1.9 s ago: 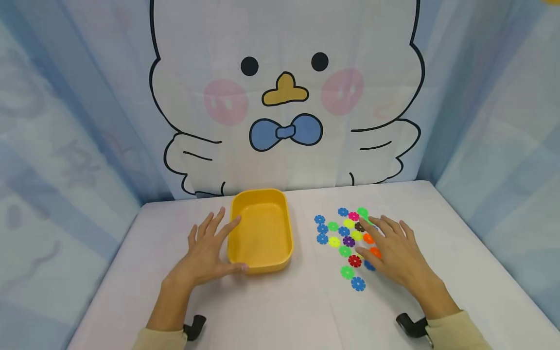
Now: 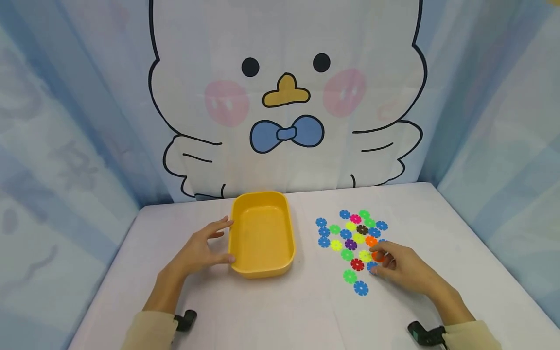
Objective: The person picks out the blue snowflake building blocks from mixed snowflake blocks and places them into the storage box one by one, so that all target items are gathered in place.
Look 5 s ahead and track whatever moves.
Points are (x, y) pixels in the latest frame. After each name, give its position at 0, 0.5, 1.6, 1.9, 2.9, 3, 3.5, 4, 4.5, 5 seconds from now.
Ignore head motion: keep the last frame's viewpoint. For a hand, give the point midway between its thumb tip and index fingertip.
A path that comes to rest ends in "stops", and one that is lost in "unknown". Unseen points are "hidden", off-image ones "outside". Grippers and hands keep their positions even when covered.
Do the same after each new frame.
blue snowflake block: (373, 266) (373, 267) (376, 269) (378, 271) (334, 236) (330, 234) (310, 224) (292, 216) (278, 209) (261, 202)
right hand: (370, 259) (369, 265) (372, 269) (372, 272) (329, 240) (326, 237) (307, 228) (290, 219) (276, 212) (259, 206)

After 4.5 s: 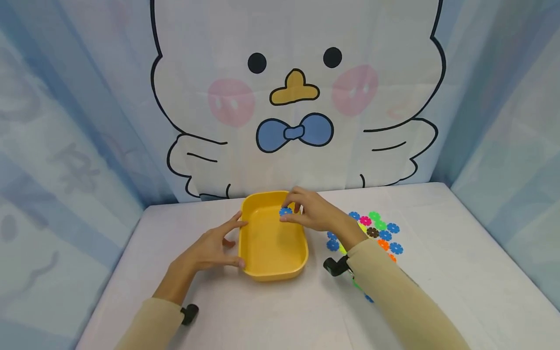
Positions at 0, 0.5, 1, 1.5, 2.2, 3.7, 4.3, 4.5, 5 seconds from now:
blue snowflake block: (285, 212) (268, 205) (258, 204) (256, 208) (252, 213) (257, 218) stops
right hand: (283, 215) (266, 208) (256, 206) (254, 210) (252, 215) (268, 209) (302, 213) (314, 214) (342, 209)

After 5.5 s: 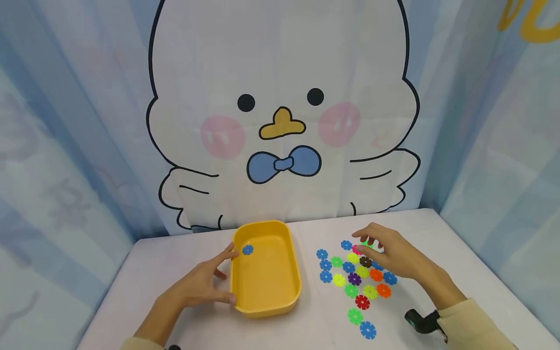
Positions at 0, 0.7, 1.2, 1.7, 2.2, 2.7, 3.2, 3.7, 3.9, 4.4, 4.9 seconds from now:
blue snowflake block: (389, 278) (389, 278) (389, 278) (389, 278) (390, 277) (390, 277) (393, 280) (392, 284) (390, 283) (393, 283) (400, 287)
right hand: (357, 244) (384, 258) (387, 264) (389, 271) (387, 275) (386, 278) (389, 281) (388, 283) (387, 284) (386, 284) (392, 287)

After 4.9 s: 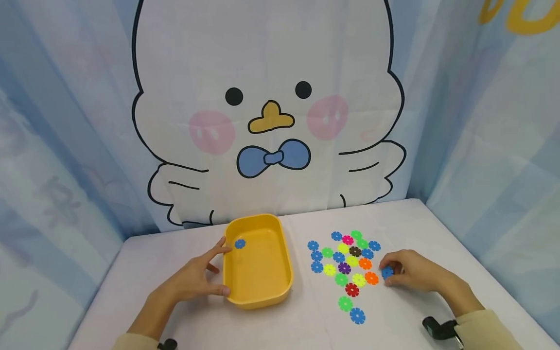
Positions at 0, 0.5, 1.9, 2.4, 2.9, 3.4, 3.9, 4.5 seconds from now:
blue snowflake block: (388, 273) (368, 250) (297, 228) (280, 227) (261, 229) (254, 226) (248, 233) (240, 242)
right hand: (381, 274) (363, 254) (294, 231) (277, 229) (259, 231) (252, 229) (246, 236) (239, 247)

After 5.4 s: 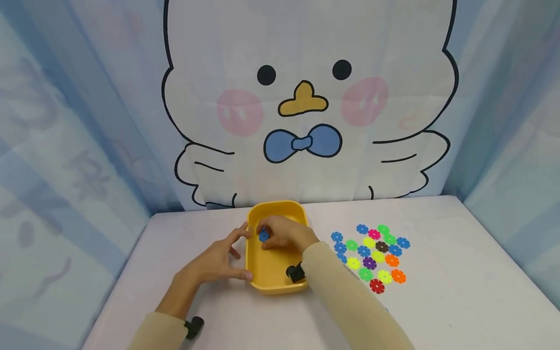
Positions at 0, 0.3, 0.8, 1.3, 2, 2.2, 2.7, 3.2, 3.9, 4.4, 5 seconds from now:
right hand: (262, 240) (260, 238) (265, 237) (275, 238) (299, 228) (309, 229) (345, 228) (373, 235) (399, 236) (402, 240) (398, 242)

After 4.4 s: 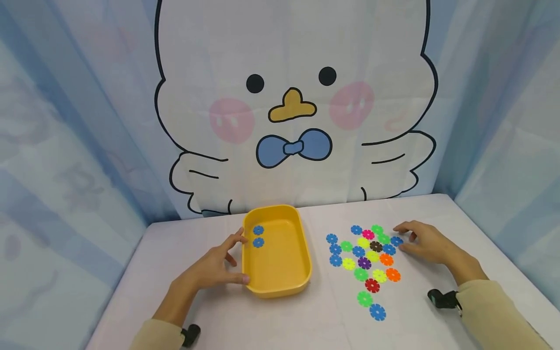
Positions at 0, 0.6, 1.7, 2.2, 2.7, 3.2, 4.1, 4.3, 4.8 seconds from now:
blue snowflake block: (396, 240) (396, 240) (400, 245) (394, 236) (376, 229) (357, 226) (323, 222) (317, 224) (301, 219)
right hand: (396, 239) (392, 242) (396, 246) (390, 237) (373, 230) (355, 227) (321, 225) (316, 226) (300, 223)

